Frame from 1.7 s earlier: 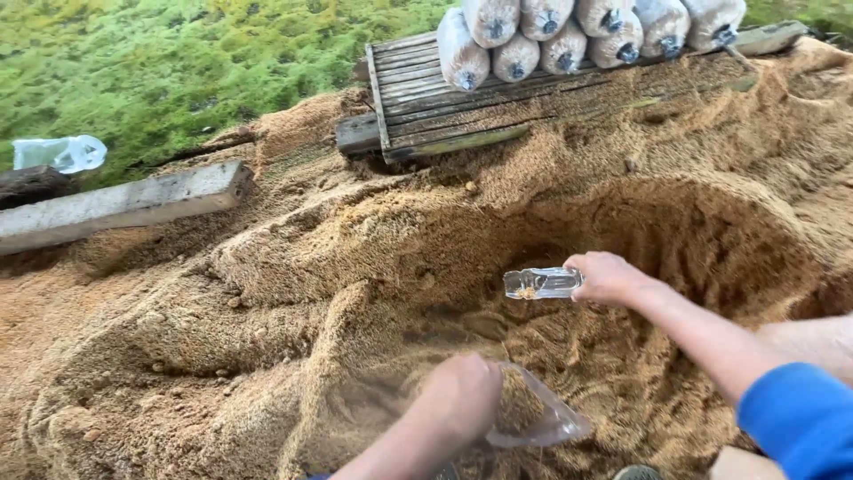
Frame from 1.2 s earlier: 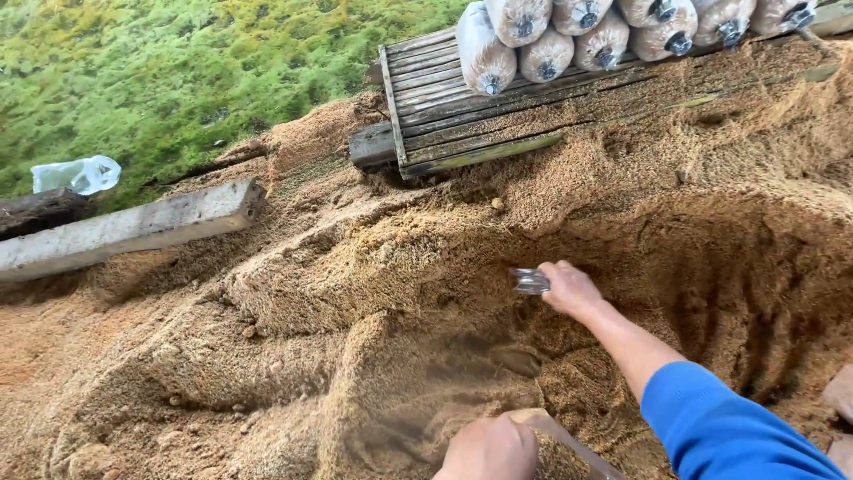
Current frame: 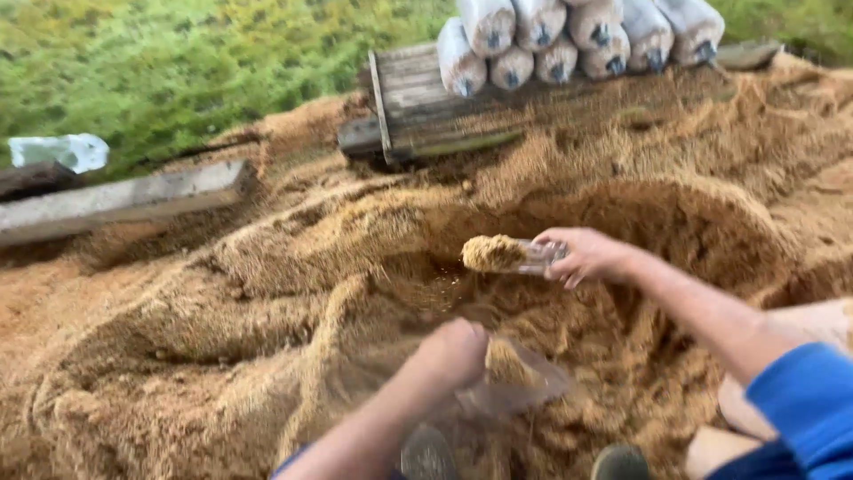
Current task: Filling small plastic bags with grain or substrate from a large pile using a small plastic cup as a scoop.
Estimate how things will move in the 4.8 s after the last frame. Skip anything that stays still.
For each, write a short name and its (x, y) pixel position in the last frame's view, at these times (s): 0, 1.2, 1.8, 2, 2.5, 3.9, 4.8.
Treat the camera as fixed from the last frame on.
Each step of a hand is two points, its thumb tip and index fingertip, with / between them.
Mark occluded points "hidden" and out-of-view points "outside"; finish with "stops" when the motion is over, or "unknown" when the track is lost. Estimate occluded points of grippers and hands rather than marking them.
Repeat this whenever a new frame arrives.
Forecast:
clear plastic bottle scoop: (517, 256) (496, 361) (518, 394) (536, 338) (494, 293) (443, 276) (543, 364)
clear plastic bag of sawdust: (513, 377) (478, 390) (486, 396) (474, 393) (502, 394) (510, 371) (498, 389)
left hand: (465, 369)/(471, 375) (438, 371)/(458, 323) (452, 414)/(440, 396) (433, 397)/(423, 391) (452, 392)/(461, 402) (476, 377)/(475, 382) (462, 363)/(460, 362)
right hand: (551, 280)/(529, 253) (547, 371)/(503, 363) (559, 371)/(514, 363) (586, 345)/(553, 321) (522, 307)/(515, 293) (465, 293)/(463, 268) (592, 377)/(565, 346)

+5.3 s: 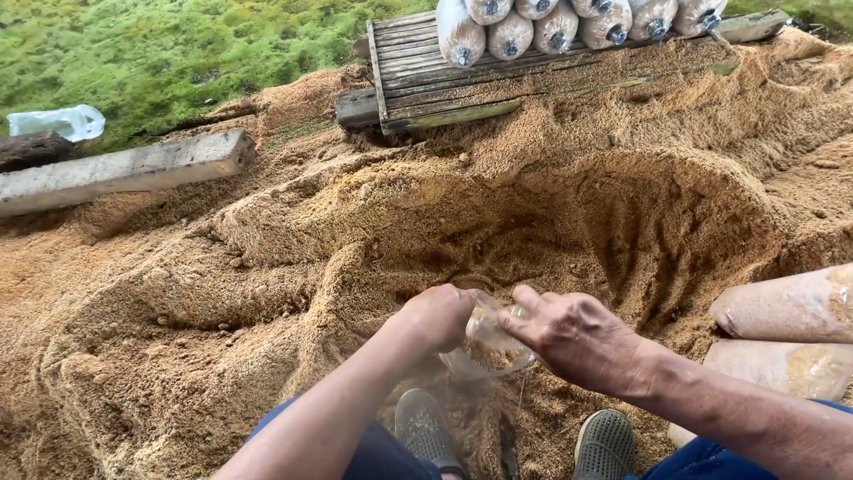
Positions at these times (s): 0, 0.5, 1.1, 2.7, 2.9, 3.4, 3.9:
clear plastic bottle scoop: (496, 328) (500, 340) (526, 275) (397, 269) (438, 252) (543, 258) (526, 314)
clear plastic bag of sawdust: (482, 353) (482, 354) (496, 356) hidden (509, 342) (494, 341) (491, 344)
left hand: (453, 328)/(459, 319) (455, 331)/(459, 327) (448, 349)/(447, 365) unknown
right hand: (535, 322)/(514, 317) (537, 321)/(505, 313) (573, 280)/(549, 265) (422, 279)/(415, 263) (464, 270)/(452, 251) (581, 278)/(558, 244) (563, 324)/(548, 301)

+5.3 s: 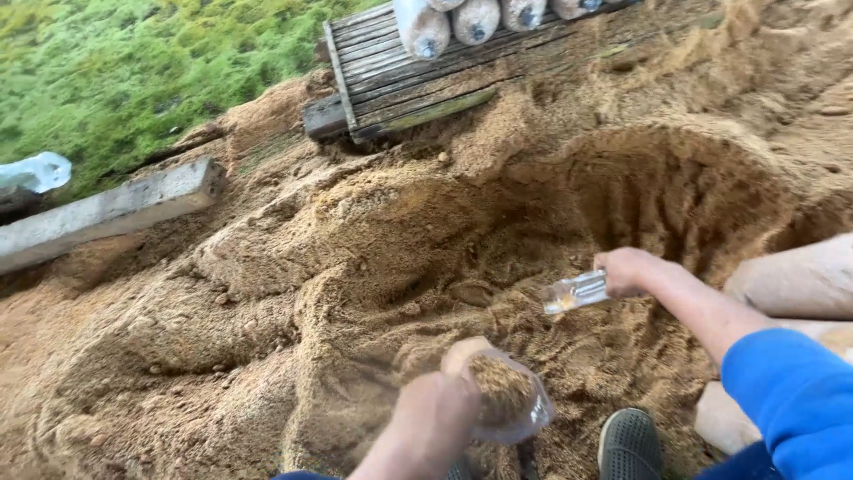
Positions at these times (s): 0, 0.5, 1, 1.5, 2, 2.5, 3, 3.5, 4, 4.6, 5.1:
clear plastic bottle scoop: (577, 292) (498, 305) (408, 315) (387, 313) (483, 266) (551, 290) (538, 290) (525, 281) (532, 269) (559, 316) (504, 352)
clear plastic bag of sawdust: (501, 392) (501, 392) (485, 381) (495, 381) (505, 381) (509, 365) (506, 365) (505, 364) (505, 364) (507, 365) (494, 376)
left hand: (444, 400)/(462, 377) (475, 404)/(473, 402) (484, 399)/(479, 389) unknown
right hand: (613, 295)/(599, 288) (525, 308)/(513, 298) (428, 316)/(421, 318) (410, 328)/(402, 304) (509, 291)/(496, 253) (593, 307)/(566, 277) (580, 308)/(553, 286) (569, 298)/(542, 267) (573, 290)/(545, 258) (607, 323)/(570, 301) (552, 331)/(504, 332)

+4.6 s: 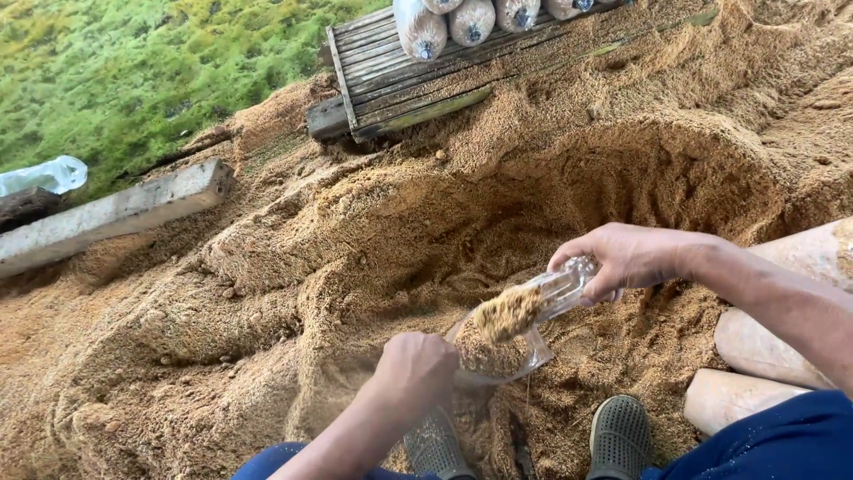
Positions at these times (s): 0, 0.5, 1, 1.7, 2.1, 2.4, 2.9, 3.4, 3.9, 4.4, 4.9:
clear plastic bottle scoop: (541, 299) (486, 331) (490, 357) (517, 270) (489, 281) (444, 290) (392, 323) (412, 286) (526, 259) (577, 283) (571, 278)
clear plastic bag of sawdust: (496, 349) (483, 360) (482, 372) (491, 376) (490, 371) (492, 368) (495, 364) (498, 361) (494, 369) (476, 366) (475, 363)
left hand: (447, 390)/(431, 388) (433, 376)/(416, 387) (438, 381)/(424, 391) (454, 402)/(443, 411) (467, 392)/(460, 411) unknown
right hand: (586, 304)/(553, 285) (529, 309)/(485, 311) (509, 338)/(493, 336) (545, 277)/(533, 261) (504, 285)/(498, 269) (448, 293)/(441, 276) (395, 327)/(387, 311) (419, 293)/(410, 273) (550, 275)/(525, 245) (613, 299)/(580, 268) (615, 293)/(578, 265)

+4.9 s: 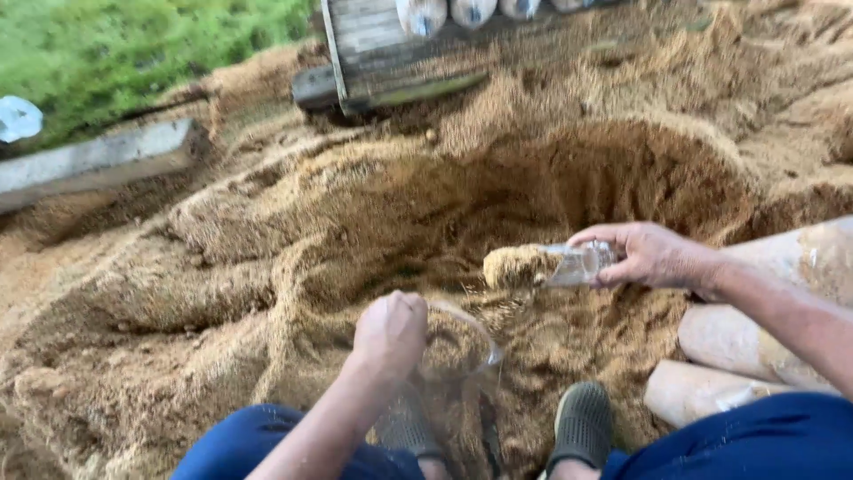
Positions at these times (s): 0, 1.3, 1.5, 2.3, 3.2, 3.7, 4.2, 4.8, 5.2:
clear plastic bottle scoop: (554, 265) (497, 307) (513, 276) (541, 286) stops
clear plastic bag of sawdust: (456, 343) (463, 350) (466, 343) (467, 335) (448, 319) (444, 318) (456, 292) (551, 273) (625, 289)
left hand: (414, 331)/(413, 326) (407, 331)/(418, 321) (404, 337)/(415, 329) (414, 327)/(426, 316) (400, 317)/(411, 323) (408, 317)/(419, 305) (427, 284)/(431, 277) (510, 256)/(517, 252) (597, 251)/(596, 250)
right hand: (600, 281)/(566, 251) (530, 310)/(492, 286) (548, 278)/(522, 247) (513, 329)/(523, 349) (478, 360)/(469, 305) (483, 314)/(477, 310) (505, 288)/(498, 303) (604, 290)/(598, 261) (703, 289)/(689, 301)

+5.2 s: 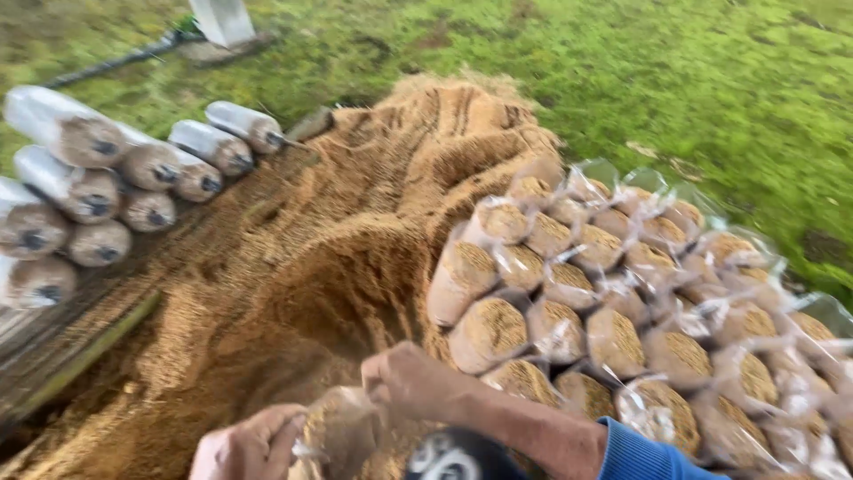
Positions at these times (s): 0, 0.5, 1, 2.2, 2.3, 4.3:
clear plastic bag of sawdust: (339, 432) (587, 385) outside outside outside hidden
left hand: (301, 419)/(305, 413) (470, 412)/(486, 421) outside outside outside outside
right hand: (380, 388)/(376, 406) (671, 338)/(672, 348) outside outside outside (523, 336)/(507, 303)

